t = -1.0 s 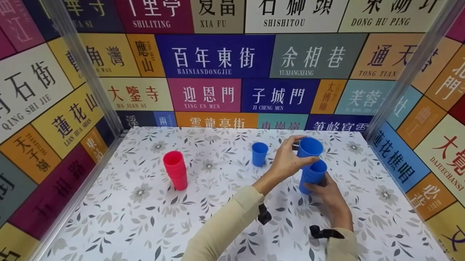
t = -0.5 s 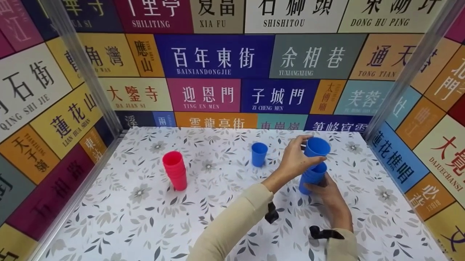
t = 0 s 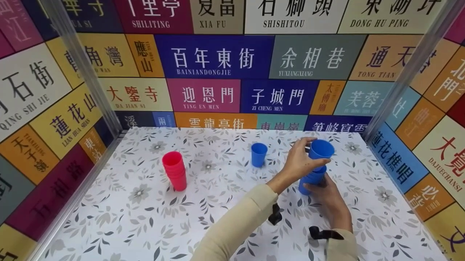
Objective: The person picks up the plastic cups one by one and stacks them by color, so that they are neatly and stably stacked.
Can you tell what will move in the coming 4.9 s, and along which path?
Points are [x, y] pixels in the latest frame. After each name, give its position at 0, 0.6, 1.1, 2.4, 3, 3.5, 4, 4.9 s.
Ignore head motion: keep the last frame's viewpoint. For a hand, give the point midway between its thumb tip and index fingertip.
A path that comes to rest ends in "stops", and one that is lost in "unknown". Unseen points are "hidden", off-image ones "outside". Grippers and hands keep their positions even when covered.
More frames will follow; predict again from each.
blue plastic cup: [320, 154] [322, 155] [316, 164] stops
left hand: [327, 145] [328, 146] [316, 148] [271, 143] [261, 146] [260, 146] [262, 148] [268, 152]

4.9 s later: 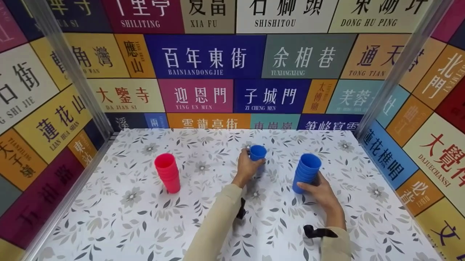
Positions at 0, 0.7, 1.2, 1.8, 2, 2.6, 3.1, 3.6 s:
blue plastic cup: [257, 155] [264, 154] [267, 146] [288, 140] [292, 140] [304, 142] [311, 147] [316, 151]
left hand: [262, 151] [267, 149] [272, 140] [292, 134] [296, 134] [308, 134] [315, 141] [320, 144]

